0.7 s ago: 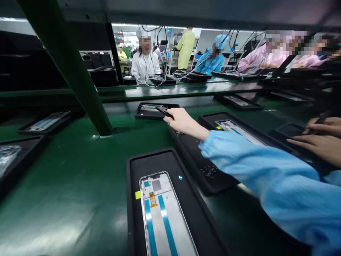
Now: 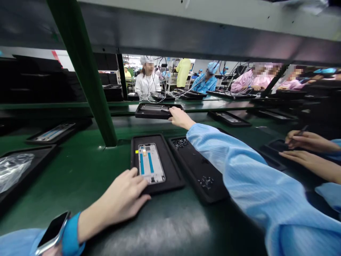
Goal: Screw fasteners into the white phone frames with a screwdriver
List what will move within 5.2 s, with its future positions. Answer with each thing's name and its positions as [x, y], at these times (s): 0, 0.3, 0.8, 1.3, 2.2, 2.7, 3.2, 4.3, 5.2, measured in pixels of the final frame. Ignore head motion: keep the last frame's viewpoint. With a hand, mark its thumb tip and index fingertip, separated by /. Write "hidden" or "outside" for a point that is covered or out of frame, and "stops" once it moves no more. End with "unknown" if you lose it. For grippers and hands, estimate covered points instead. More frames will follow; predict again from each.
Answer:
black tweezer-like hand tool: [184, 122] [196, 119] [164, 188] [195, 142] [196, 145] [195, 145] [189, 140] [173, 155] [167, 159]
black tray with white phone frame: [155, 163] [141, 149] [118, 127] stops
black tray with white phone frame: [159, 111] [164, 115] [136, 205] [165, 204] [172, 209] stops
left hand: [151, 200]/[143, 198] [142, 141]/[140, 139] [138, 152]/[140, 146] [142, 158]/[143, 158] [143, 158]/[144, 157] [144, 158]/[145, 158] [144, 158]/[145, 158] [165, 173]/[165, 174] [150, 170]/[154, 168]
right hand: [170, 119]/[169, 116] [196, 123]/[193, 121] [171, 183]/[162, 187] [195, 147]/[192, 148] [195, 152]/[193, 152] [194, 150]/[192, 151] [186, 145]/[185, 145] [170, 170]/[168, 173] [159, 166]/[159, 169]

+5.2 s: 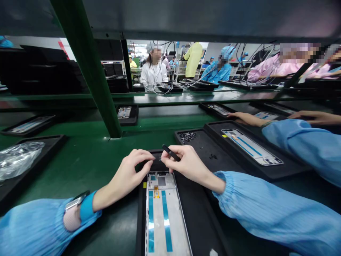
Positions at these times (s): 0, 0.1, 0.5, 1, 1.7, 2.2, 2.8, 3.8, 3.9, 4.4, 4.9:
black tweezer-like hand tool: [171, 153] [168, 157] [169, 163] [166, 172] [165, 162] [163, 163] [172, 156] [165, 159] [166, 159] [166, 160] [181, 141]
black tray with white phone frame: [175, 210] [175, 210] [175, 210] [175, 210] [175, 210] [175, 210] [175, 210] [175, 210] [175, 210] [175, 210] [175, 197]
left hand: [153, 163]/[158, 161] [147, 170]/[154, 165] [151, 179]/[153, 181] [150, 179]/[152, 181] [149, 180]/[158, 180] [149, 182]/[156, 182] [147, 183]/[155, 180] [148, 181]/[155, 181] [148, 180]/[155, 180] [146, 179]/[155, 177] [163, 255]/[160, 255]
right hand: [163, 159]/[163, 162] [162, 166]/[161, 168] [163, 175]/[162, 175] [162, 176]/[163, 178] [162, 173]/[160, 175] [162, 175]/[160, 176] [160, 155]/[160, 159] [156, 167]/[158, 172] [157, 163]/[160, 168] [156, 166]/[159, 171] [170, 142]/[174, 151]

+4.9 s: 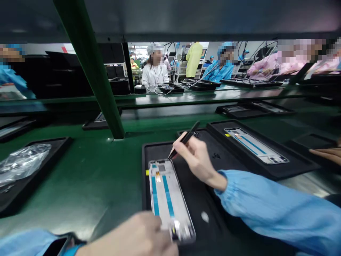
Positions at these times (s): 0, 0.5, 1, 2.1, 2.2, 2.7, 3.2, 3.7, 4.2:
black tweezer-like hand tool: [184, 140] [286, 103] [205, 134] [196, 134] [196, 134] [199, 132] [204, 141] [204, 138] [198, 150]
black tray with white phone frame: [178, 196] [155, 116] [150, 112] stops
left hand: [168, 254]/[165, 254] [149, 129]/[150, 127] [158, 152]/[163, 148] [163, 160]/[167, 158] [163, 159]/[167, 158] [163, 159]/[168, 158] [163, 159]/[168, 157] [179, 152]/[182, 152] [191, 151]/[189, 156]
right hand: [173, 141]/[177, 151] [264, 107]/[256, 119] [203, 138]/[200, 139] [192, 136]/[191, 136] [192, 136]/[191, 136] [194, 134]/[194, 135] [202, 147]/[202, 146] [199, 142]/[199, 145] [191, 149]/[192, 154]

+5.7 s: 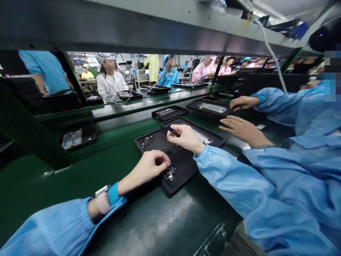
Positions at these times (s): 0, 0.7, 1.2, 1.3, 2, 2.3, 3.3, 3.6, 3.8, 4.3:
black tweezer-like hand tool: [174, 132] [172, 132] [173, 133] [174, 133] [174, 134] [172, 136] [169, 139] [168, 138] [168, 138] [168, 143]
left hand: [165, 162]/[167, 164] [175, 166]/[174, 167] [175, 159]/[176, 161] [172, 156]/[174, 158] [164, 147]/[164, 149] [164, 148]/[165, 150] [163, 146]/[164, 148] [163, 147]/[164, 147] [163, 146]/[163, 145] [161, 145]/[160, 142]
right hand: [169, 139]/[169, 140] [170, 140]/[171, 141] [167, 144]/[165, 143] [166, 144]/[165, 143] [165, 145]/[163, 147] [164, 146]/[164, 147] [162, 145]/[163, 147] [162, 145]/[162, 145] [162, 146]/[162, 145] [161, 147]/[160, 147]

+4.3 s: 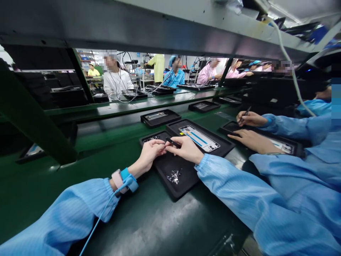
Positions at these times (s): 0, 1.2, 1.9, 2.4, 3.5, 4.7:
black tweezer-like hand tool: [174, 144] [174, 140] [183, 131] [185, 128] [122, 177] [122, 184]
black tray with white phone frame: [160, 117] [160, 117] [145, 124] [100, 234] [142, 224] [142, 224]
left hand: [166, 145]/[166, 143] [166, 145]/[168, 149] [138, 135]/[138, 133] outside [107, 194]/[109, 198] [106, 196]/[112, 197]
right hand: [167, 147]/[165, 147] [168, 144]/[168, 147] [175, 134]/[177, 138] [175, 133]/[176, 133] [114, 189]/[116, 192] [119, 190]/[118, 192]

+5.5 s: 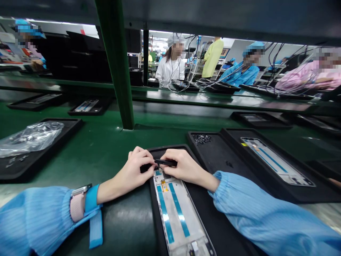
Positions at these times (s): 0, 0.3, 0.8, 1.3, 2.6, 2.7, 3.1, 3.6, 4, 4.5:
black tweezer-like hand tool: [166, 163] [164, 165] [158, 173] [152, 170] [164, 166] [164, 166] [164, 166] [165, 165] [164, 166] [163, 167]
left hand: [152, 166]/[156, 169] [152, 166]/[157, 168] [152, 174]/[157, 172] [152, 171]/[155, 169] [153, 169]/[158, 168] stops

